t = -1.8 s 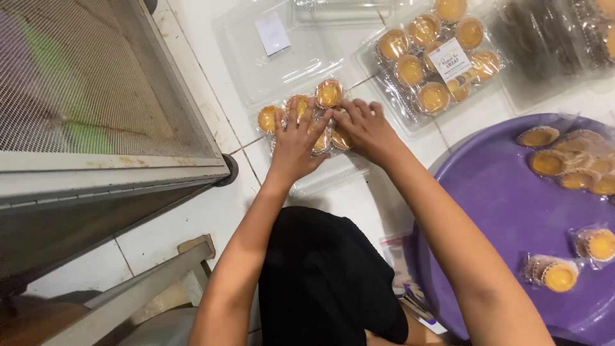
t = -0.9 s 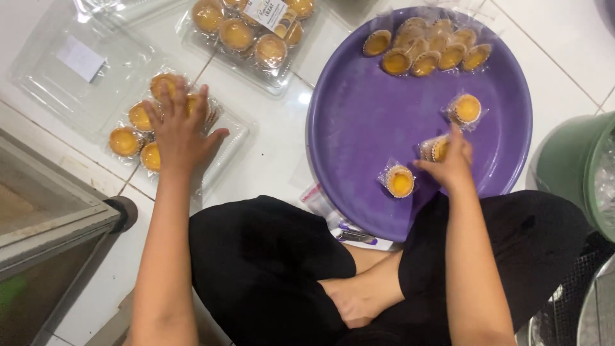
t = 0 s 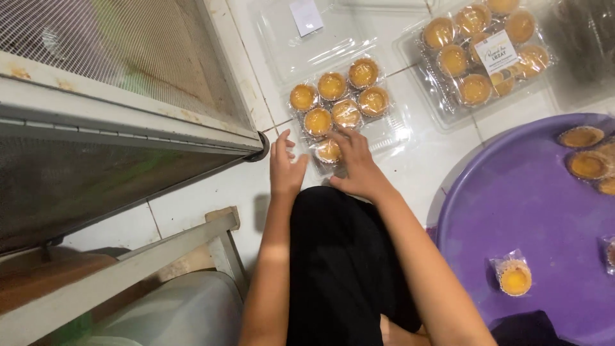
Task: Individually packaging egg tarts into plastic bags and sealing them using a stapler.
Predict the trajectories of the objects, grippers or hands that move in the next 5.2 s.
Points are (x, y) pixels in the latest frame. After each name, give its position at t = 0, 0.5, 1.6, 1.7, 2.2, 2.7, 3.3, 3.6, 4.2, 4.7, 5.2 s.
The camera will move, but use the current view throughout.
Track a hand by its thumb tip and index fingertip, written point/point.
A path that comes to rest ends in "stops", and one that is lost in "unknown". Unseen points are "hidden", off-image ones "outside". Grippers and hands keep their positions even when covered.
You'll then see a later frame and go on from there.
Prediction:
clear clamshell tart box: (346, 115) (346, 115) (346, 115) (346, 115) (346, 115) (346, 115) (346, 115) (346, 115) (327, 112) (333, 116) (338, 121)
stack of wrapped egg tarts: (329, 151) (325, 153) (307, 151) (302, 146) (331, 155) hidden hidden hidden (323, 159) stops
stack of wrapped egg tarts: (514, 279) (514, 279) (341, 147) (337, 141) (346, 150) stops
stack of wrapped egg tarts: (610, 254) (610, 254) (610, 254) (610, 254) (610, 254) (515, 191) (370, 135) (374, 140) stops
small purple stapler: (432, 298) (432, 298) (432, 298) (432, 298) (432, 298) (432, 298) (433, 297) (434, 297) (435, 296) (440, 278) (414, 162)
left hand: (303, 157)/(288, 133) (327, 174)/(333, 136) (315, 165)/(315, 147) (310, 164)/(303, 143) (346, 161)/(349, 138) (346, 160)/(352, 150) (366, 119)/(378, 94) (372, 126)/(383, 97) (289, 96)/(267, 97) (281, 62)/(279, 48) (289, 177)/(315, 144)
right hand: (332, 183)/(328, 135) (343, 183)/(344, 153) (343, 167)/(335, 123) (346, 158)/(340, 126) (503, 170)/(517, 161) (500, 200)/(523, 174) (359, 148)/(374, 123) (353, 159)/(368, 133) (445, 296)/(449, 268) (438, 287)/(435, 287) (395, 146)/(401, 149)

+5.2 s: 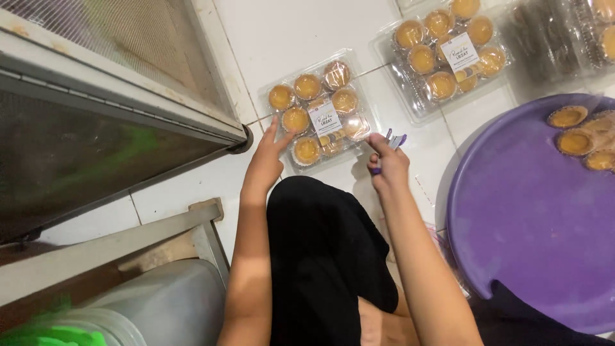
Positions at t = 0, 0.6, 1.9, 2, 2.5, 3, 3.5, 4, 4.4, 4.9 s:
clear clamshell tart box: (319, 113) (328, 99) (327, 98) (328, 103) (307, 99) (304, 104) (307, 105) (312, 108) (320, 83) (320, 87)
stack of wrapped egg tarts: (307, 150) (311, 136) (312, 135) (309, 136) (270, 117) (265, 113) (267, 113) (279, 124) (338, 118) (351, 109)
stack of wrapped egg tarts: (332, 142) (338, 127) (339, 124) (335, 129) (295, 129) (288, 130) (288, 131) (297, 137) (348, 94) (350, 84)
stack of wrapped egg tarts: (356, 127) (364, 115) (363, 115) (361, 121) (322, 135) (313, 143) (312, 147) (322, 147) (357, 67) (344, 57)
small purple stapler: (388, 150) (401, 143) (346, 147) (343, 149) (374, 121) (357, 133) (353, 136) (379, 117) (379, 151) (328, 135)
left hand: (271, 164)/(296, 132) (337, 145)/(351, 160) (339, 137)/(337, 146) (338, 146)/(331, 151) (369, 150)/(357, 155) (338, 140)/(339, 144) (345, 131)/(349, 138) (271, 80)/(262, 78) (310, 135)/(310, 133) (318, 127)/(319, 130)
right hand: (371, 136)/(377, 139) (378, 132)/(393, 136) (350, 147)/(352, 157) (347, 148)/(351, 159) (356, 115)/(360, 124) (351, 131)/(353, 141) (344, 135)/(346, 145) (358, 130)/(365, 128) (374, 142)/(366, 141) (323, 134)/(323, 140)

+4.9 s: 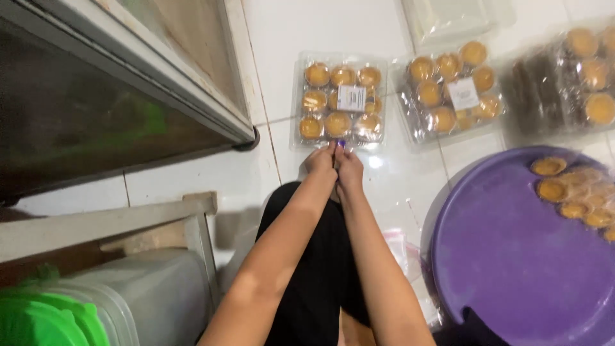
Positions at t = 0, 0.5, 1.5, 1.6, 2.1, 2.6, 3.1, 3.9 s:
clear clamshell tart box: (341, 100) (342, 103) (412, 71) (448, 71) (477, 92) stops
stack of wrapped egg tarts: (368, 126) (370, 127) (399, 119) (433, 117) (458, 121) stops
stack of wrapped egg tarts: (371, 102) (372, 104) (430, 103) (463, 105) (483, 118) stops
stack of wrapped egg tarts: (369, 77) (370, 77) (463, 85) (497, 90) (510, 108) stops
small purple stapler: (341, 146) (343, 150) (503, 117) (528, 119) (549, 282) (566, 312) stops
round purple tray: (538, 255) (538, 255) (538, 255) (538, 255) (554, 259) (532, 261) stops
left hand: (331, 137)/(330, 141) (315, 147)/(315, 150) (353, 87)/(350, 85) (386, 81)/(384, 78) (476, 207)/(454, 193) (436, 276)/(424, 264) (461, 278)/(458, 254) (500, 264)/(501, 241)
right hand: (337, 144)/(335, 150) (342, 158)/(342, 169) (488, 100)/(486, 106) (517, 104)/(518, 109) (540, 276)/(560, 275) (552, 241)/(587, 231) (537, 217)/(533, 216) (474, 270)/(508, 237)

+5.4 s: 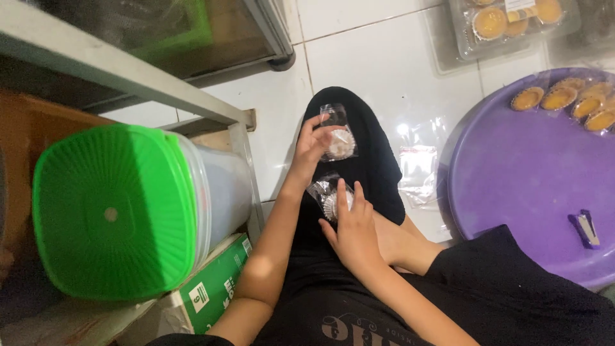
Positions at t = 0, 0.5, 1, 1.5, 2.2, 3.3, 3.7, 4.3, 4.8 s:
egg tart in clear bag: (338, 142) (336, 152) (336, 160) (339, 158) (342, 144) (342, 143) (344, 134) stops
egg tart in clear bag: (338, 207) (338, 235) (338, 235) (338, 235) (338, 235) (338, 235) (338, 235) (339, 201) (333, 180)
egg tart in clear bag: (332, 197) (332, 220) stops
left hand: (331, 134)/(326, 115) (322, 130)/(330, 129) (326, 131)/(334, 140) (331, 136)/(336, 144) (333, 130)/(337, 124) (334, 144)/(336, 133) (338, 176)/(329, 176) (337, 175)/(335, 174) (330, 153)/(331, 149)
right hand: (322, 220)/(344, 180) (335, 191)/(333, 172) (335, 135)/(334, 129) (417, 113)/(410, 113) (356, 132)/(358, 131) (356, 147)/(356, 142) (357, 210)/(362, 181) (355, 182)/(356, 182) (349, 166)/(345, 160)

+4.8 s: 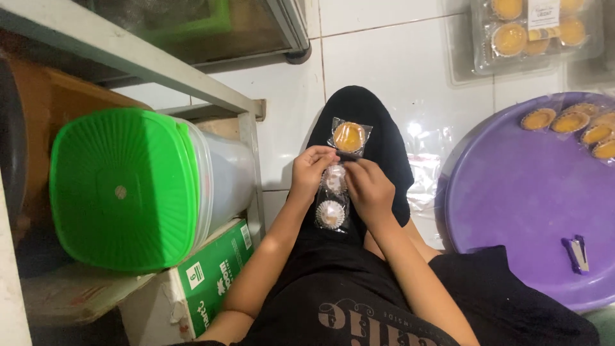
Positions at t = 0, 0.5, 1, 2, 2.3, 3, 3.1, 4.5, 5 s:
egg tart in clear bag: (334, 179) (335, 180) (336, 180) (338, 176) (341, 178) (344, 172) (347, 153) (347, 134) (347, 134)
egg tart in clear bag: (331, 213) (331, 213) (331, 213) (331, 213) (331, 213) (331, 213) (331, 213) (336, 201) (335, 196)
left hand: (333, 154)/(334, 149) (333, 155)/(337, 154) (335, 155)/(340, 155) (326, 161)/(328, 154) (333, 167)/(332, 159) (329, 167)/(335, 164) (333, 152)/(335, 153) (325, 181)/(331, 177) (331, 185)/(329, 174)
right hand: (349, 169)/(347, 163) (345, 153)/(346, 153) (340, 156)/(340, 153) (355, 169)/(359, 160) (357, 172)/(359, 159) (356, 178)/(354, 175) (360, 162)/(358, 162) (395, 164)/(397, 163) (349, 193)/(351, 180)

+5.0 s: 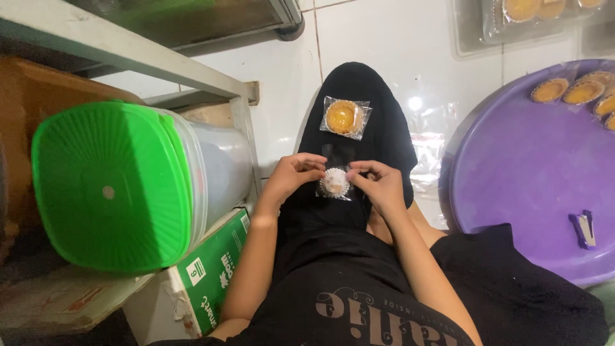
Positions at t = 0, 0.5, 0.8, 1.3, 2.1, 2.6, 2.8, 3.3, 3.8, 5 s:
egg tart in clear bag: (334, 182) (341, 164) (342, 163) (341, 122) (505, 164) (494, 159) stops
egg tart in clear bag: (550, 90) (550, 90) (550, 90) (550, 90) (550, 90) (557, 85) (593, 105) (556, 308) outside outside
left hand: (329, 172)/(326, 160) (329, 156)/(330, 152) (323, 152)/(332, 158) (326, 122)/(323, 127) (465, 119)/(464, 126) (559, 74)/(549, 75) (610, 95)/(608, 104) (597, 313)/(606, 287) outside outside/(574, 335)
right hand: (348, 179)/(350, 165) (356, 162)/(355, 155) (362, 157)/(357, 159) (353, 133)/(357, 132) (491, 163)/(524, 156) outside outside (571, 318)/(573, 311) outside outside

